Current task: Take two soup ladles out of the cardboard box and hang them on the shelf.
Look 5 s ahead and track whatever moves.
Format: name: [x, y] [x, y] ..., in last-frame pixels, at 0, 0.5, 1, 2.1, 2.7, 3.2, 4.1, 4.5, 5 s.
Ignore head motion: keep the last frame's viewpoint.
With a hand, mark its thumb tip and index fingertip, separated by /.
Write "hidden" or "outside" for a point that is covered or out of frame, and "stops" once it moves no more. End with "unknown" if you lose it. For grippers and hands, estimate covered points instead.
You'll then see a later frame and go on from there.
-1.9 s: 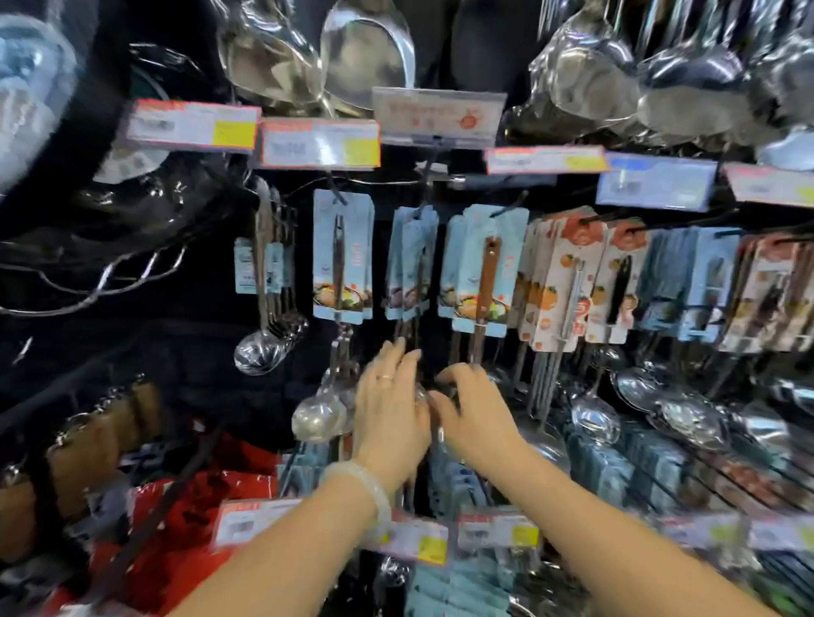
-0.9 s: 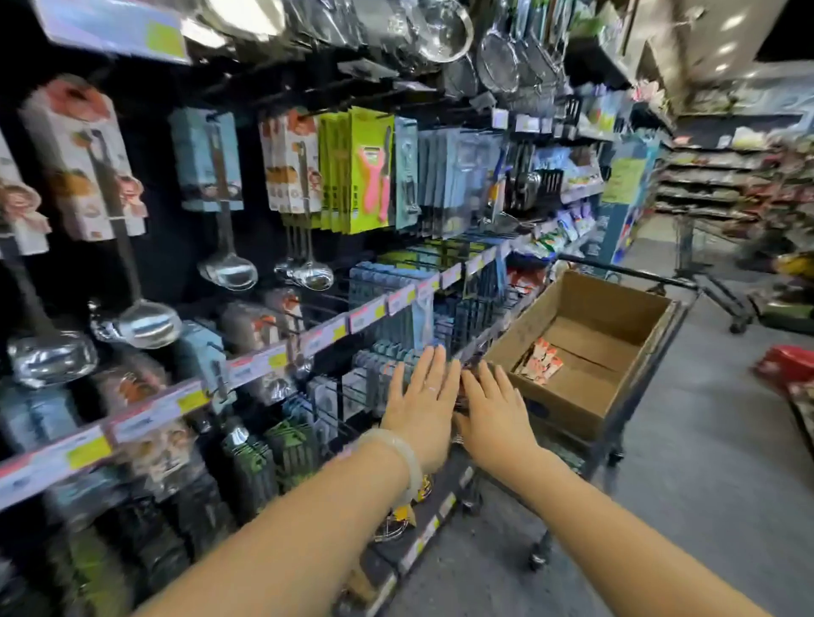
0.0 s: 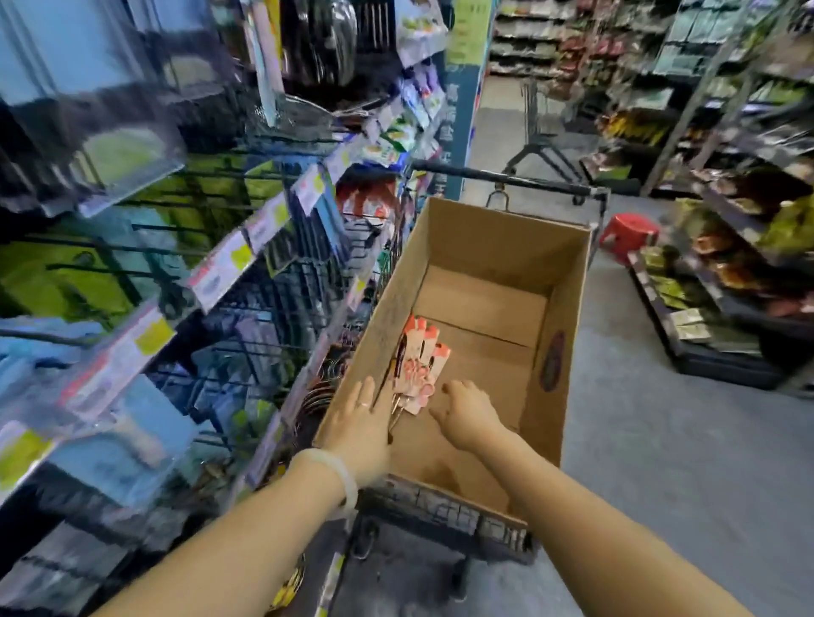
black-handled steel ladle on orange-print card: [402, 375] [402, 375] [417, 363] [401, 326] [396, 316] [403, 230] hidden hidden hidden
black-handled steel ladle on orange-print card: hidden [410, 323] [410, 323] [417, 368] [438, 352] [451, 239] outside hidden hidden
left hand: [392, 436]/[389, 372] [395, 397]/[390, 381] [409, 386]/[400, 379] [399, 380]/[398, 370] [397, 373]/[397, 365] [412, 299]/[411, 291] unknown
right hand: [431, 408]/[443, 392] [399, 380]/[408, 384] [426, 369]/[422, 367] [414, 386]/[409, 388] [430, 373]/[435, 363] [450, 259]/[446, 258] unknown

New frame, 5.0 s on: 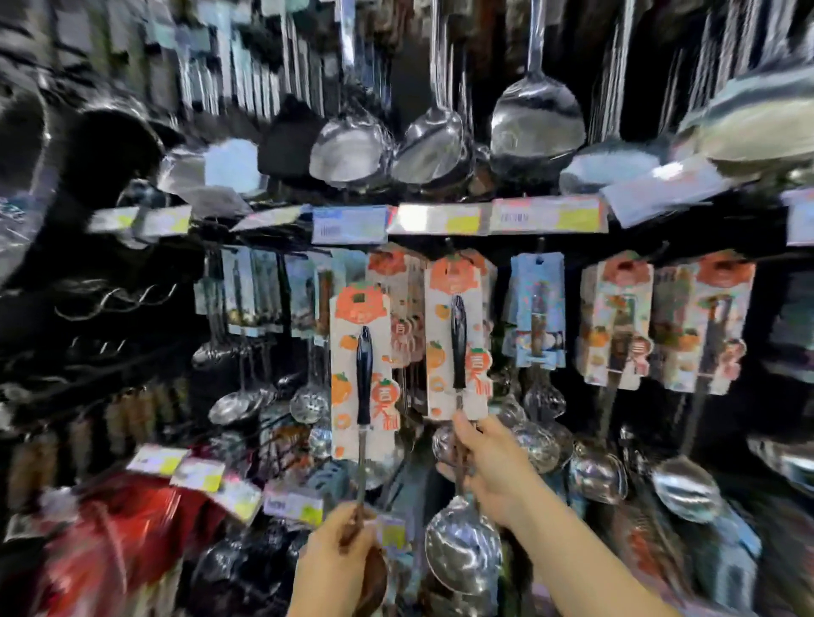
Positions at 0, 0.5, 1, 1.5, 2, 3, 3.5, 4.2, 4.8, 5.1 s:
black-handled steel ladle on orange-print card: [362, 439] [378, 393] [422, 377] [446, 382] [455, 376] [461, 351] stops
black-handled steel ladle on orange-print card: [459, 410] [450, 383] [468, 354] [468, 354] [468, 354] hidden hidden hidden hidden hidden
left hand: [375, 534]/[383, 525] [389, 463]/[395, 459] [424, 450]/[430, 438] [446, 454]/[450, 440] [452, 448]/[459, 440] [517, 463]/[523, 428] unknown
right hand: [452, 414]/[449, 417] [438, 383]/[435, 382] [436, 368]/[452, 353] [456, 354]/[436, 359] [464, 340]/[454, 357] [525, 442]/[537, 447] unknown

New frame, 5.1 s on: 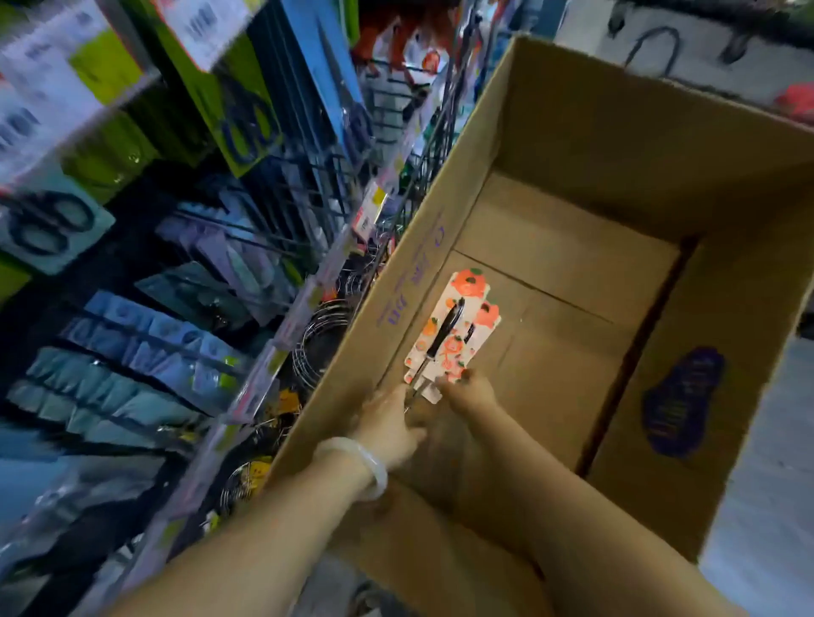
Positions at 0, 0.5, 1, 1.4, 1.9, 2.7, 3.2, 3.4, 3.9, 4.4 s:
black-handled steel ladle on orange-print card: [429, 359] [435, 352] [435, 317] [412, 318] [407, 326] [398, 261] hidden hidden hidden hidden
black-handled steel ladle on orange-print card: [458, 363] [458, 363] [458, 363] [458, 363] [419, 361] [543, 306] hidden hidden hidden hidden
left hand: [427, 429]/[412, 391] [423, 395]/[411, 368] [433, 387]/[425, 396] [405, 385]/[400, 403] [396, 386]/[394, 404] [407, 372]/[398, 396] unknown
right hand: [436, 380]/[446, 379] [454, 356]/[451, 359] [461, 309]/[464, 321] [428, 382]/[447, 404] [404, 365]/[428, 370] [530, 292]/[551, 272] unknown

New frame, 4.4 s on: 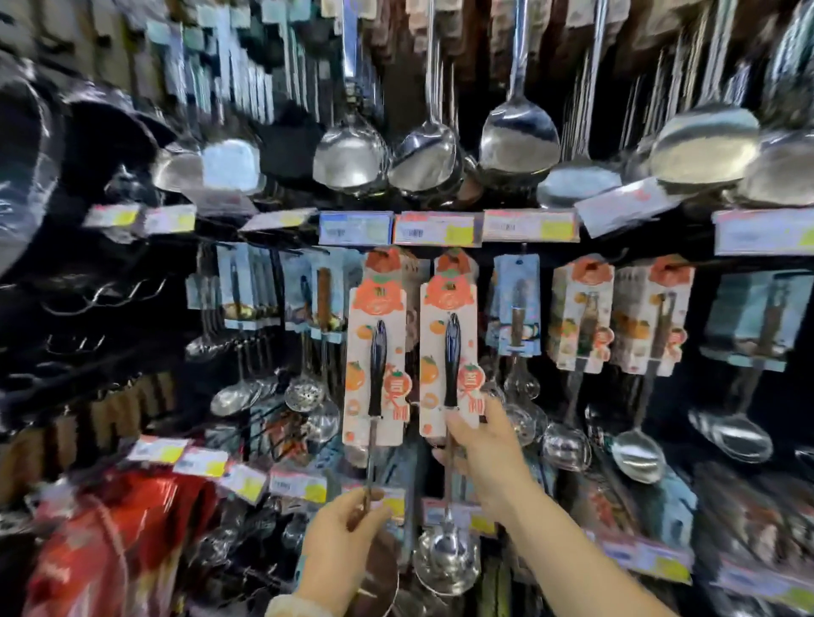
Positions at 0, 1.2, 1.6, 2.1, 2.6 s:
black-handled steel ladle on orange-print card: [374, 430] [424, 370] [424, 359] [439, 360] [441, 347]
black-handled steel ladle on orange-print card: [450, 417] hidden hidden [426, 331] hidden
left hand: [387, 509]/[387, 503] [437, 436]/[440, 427] [433, 413]/[432, 418] [444, 417]/[449, 418] [446, 401]/[427, 369]
right hand: [444, 410]/[453, 394] [430, 337]/[443, 312] [437, 320]/[452, 296] [453, 328]/[460, 310] [478, 367]/[505, 358]

